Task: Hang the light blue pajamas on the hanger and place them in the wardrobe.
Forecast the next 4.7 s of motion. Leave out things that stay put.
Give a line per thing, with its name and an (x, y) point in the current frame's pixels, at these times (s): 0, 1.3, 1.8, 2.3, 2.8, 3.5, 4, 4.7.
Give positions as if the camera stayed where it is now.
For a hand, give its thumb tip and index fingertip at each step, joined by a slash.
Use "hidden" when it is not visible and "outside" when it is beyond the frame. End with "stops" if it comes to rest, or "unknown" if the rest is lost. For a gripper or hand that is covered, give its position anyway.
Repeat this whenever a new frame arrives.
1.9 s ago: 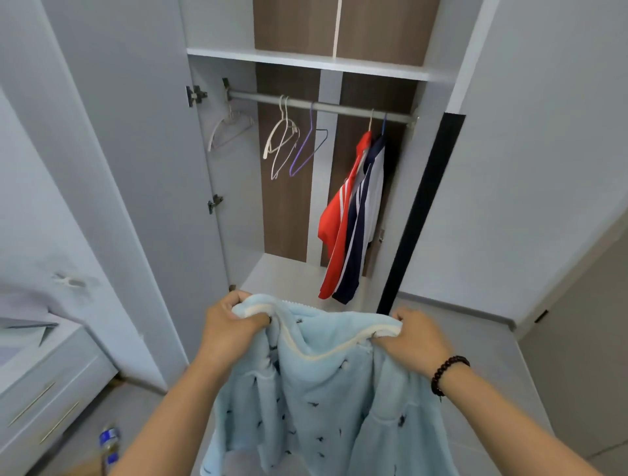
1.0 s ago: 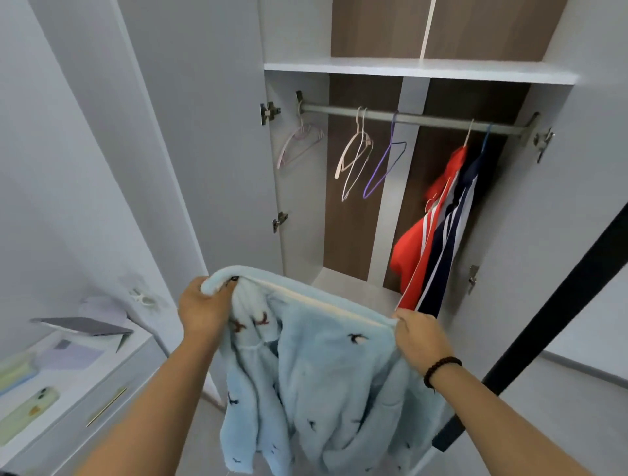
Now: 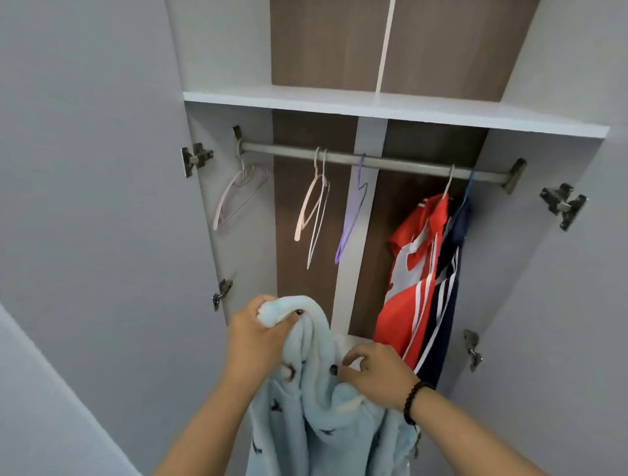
light blue pajama top: (319, 407) (294, 256) (288, 271) (268, 335) (257, 438) outside outside outside
purple hanger: (353, 216) (352, 218) (378, 228) (401, 279) (442, 424) outside outside outside
left hand: (294, 311)/(287, 311) (276, 228)/(278, 217) (283, 228)/(279, 224) (270, 252)/(236, 257) (251, 288)/(238, 300) outside outside outside
right hand: (331, 363)/(341, 368) (350, 199)/(356, 189) (367, 189)/(364, 193) (386, 237)/(376, 237) (414, 358)/(405, 374) outside outside unknown

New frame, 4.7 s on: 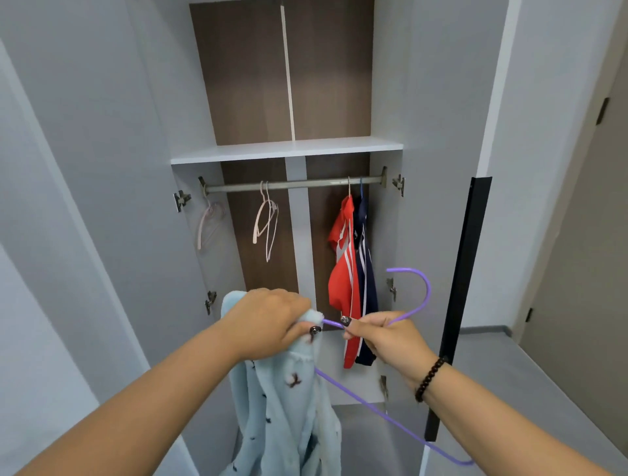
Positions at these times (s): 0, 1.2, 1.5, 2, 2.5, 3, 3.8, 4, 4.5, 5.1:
light blue pajama top: (285, 398) (251, 446) (250, 449) (254, 419) (291, 391) (330, 360) (383, 337) (372, 319) (331, 269) (327, 237)
purple hanger: (373, 363) (268, 322) (242, 341) (230, 340) (275, 332) (306, 297) (372, 274) (364, 258) (338, 221) (329, 192)
left hand: (314, 319)/(299, 314) (192, 325)/(190, 335) (153, 352)/(154, 349) (139, 357)/(147, 358) (226, 358)/(223, 363) (249, 326)/(249, 319) (351, 280)/(345, 280) (348, 259)/(349, 268) (316, 233)/(312, 249) (307, 216)/(298, 203)
right hand: (345, 324)/(343, 336) (319, 369)/(318, 369) (354, 355)/(336, 348) (345, 297)/(346, 301) (297, 291)/(286, 276) (358, 288)/(358, 244) (393, 275)/(401, 285) (382, 262)/(392, 273) (350, 236)/(356, 245) (338, 204)/(341, 208)

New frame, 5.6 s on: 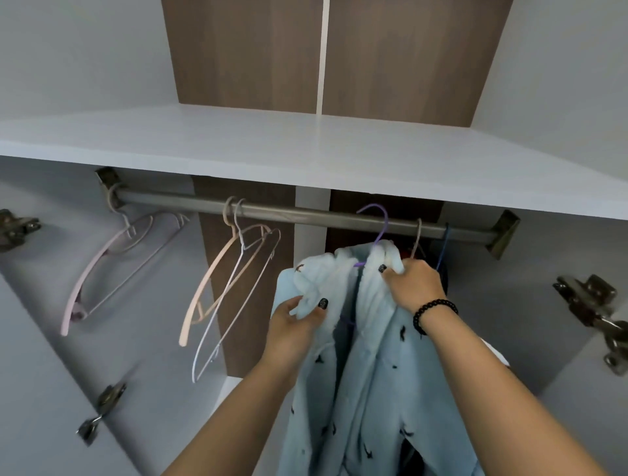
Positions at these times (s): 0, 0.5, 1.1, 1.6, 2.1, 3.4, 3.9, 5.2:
light blue pajama top: (373, 373) (360, 372) (337, 373) (317, 363) (323, 354) (328, 368) (327, 368) (322, 364)
purple hanger: (373, 247) (362, 252) (353, 248) stops
left hand: (323, 303)/(312, 298) (309, 323)/(317, 331) (303, 332)/(309, 328) (288, 319)/(295, 308) (288, 305)/(300, 305) (308, 346)/(313, 335) (308, 340)/(319, 331) (326, 306)/(321, 316)
right hand: (387, 267)/(390, 285) (370, 286)/(385, 273) (361, 324)/(358, 311) (337, 313)/(333, 306) (319, 343)/(322, 357) (331, 340)/(322, 341) (342, 331)/(340, 347) (320, 332)/(329, 332)

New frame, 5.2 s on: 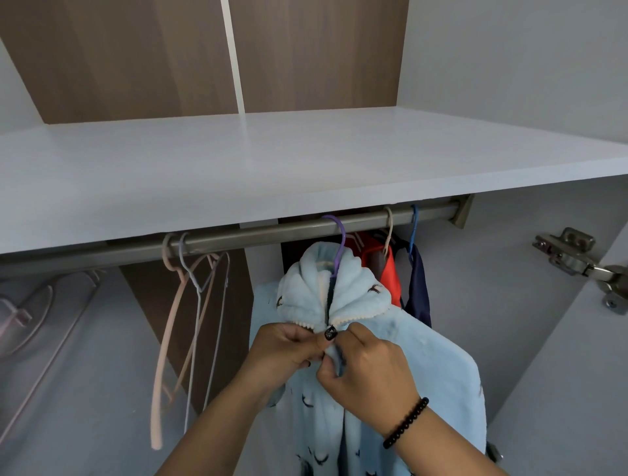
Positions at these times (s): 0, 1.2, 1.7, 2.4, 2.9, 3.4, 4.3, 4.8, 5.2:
light blue pajama top: (348, 402) (347, 409) (347, 400) (347, 397) (331, 348) (325, 355) (391, 365) (380, 381) (389, 404)
purple hanger: (338, 259) (338, 259) (338, 259) (338, 259) (333, 240) (326, 240) (384, 238) (387, 242) (387, 242)
red jacket with white stripes: (383, 270) (383, 270) (383, 270) (383, 270) (383, 270) (383, 366) (448, 370) (451, 403) (466, 448)
navy jacket with white stripes: (418, 287) (418, 287) (418, 287) (418, 287) (418, 287) (433, 319) (455, 309) (470, 371) (490, 441)
left hand: (333, 335)/(326, 346) (327, 354)/(327, 356) (321, 348)/(325, 351) (316, 358)/(324, 365) (345, 326)/(332, 328) (315, 336)/(317, 320) (427, 357)/(405, 328) (451, 414)/(409, 358) outside
right hand: (330, 364)/(343, 361) (335, 354)/(340, 365) (344, 344)/(348, 356) (345, 356)/(345, 369) (350, 386)/(344, 365) (394, 333)/(396, 328) (459, 360)/(451, 321) (490, 417)/(491, 366) outside

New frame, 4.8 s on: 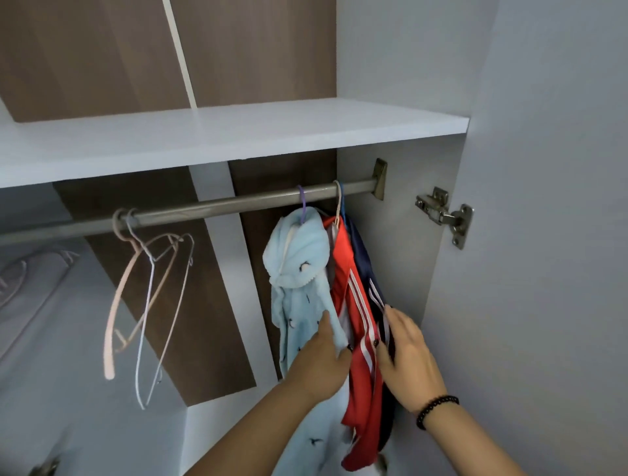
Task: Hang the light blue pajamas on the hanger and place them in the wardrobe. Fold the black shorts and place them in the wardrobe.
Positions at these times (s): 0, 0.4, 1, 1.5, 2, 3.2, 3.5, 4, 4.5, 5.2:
light blue pajama top: (306, 329) (313, 371) stops
red jacket with white stripes: (358, 339) outside stops
navy jacket with white stripes: (378, 314) (420, 434) stops
left hand: (351, 343)/(324, 306) outside/(377, 470) outside unknown
right hand: (381, 343)/(385, 305) outside unknown

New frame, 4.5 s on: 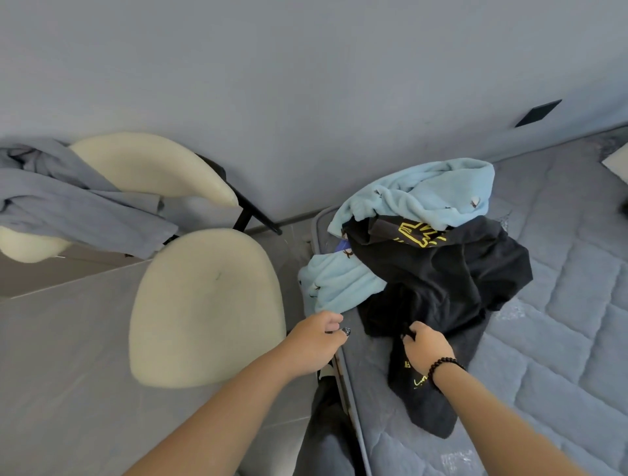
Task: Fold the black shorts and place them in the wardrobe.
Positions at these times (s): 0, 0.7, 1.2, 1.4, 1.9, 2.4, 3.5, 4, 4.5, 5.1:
black shorts with yellow print: (437, 294) (279, 324) outside outside hidden hidden hidden outside outside outside
left hand: (344, 329)/(342, 313) (255, 419)/(199, 327) outside outside unknown
right hand: (407, 334)/(408, 337) (199, 293)/(206, 316) outside outside unknown

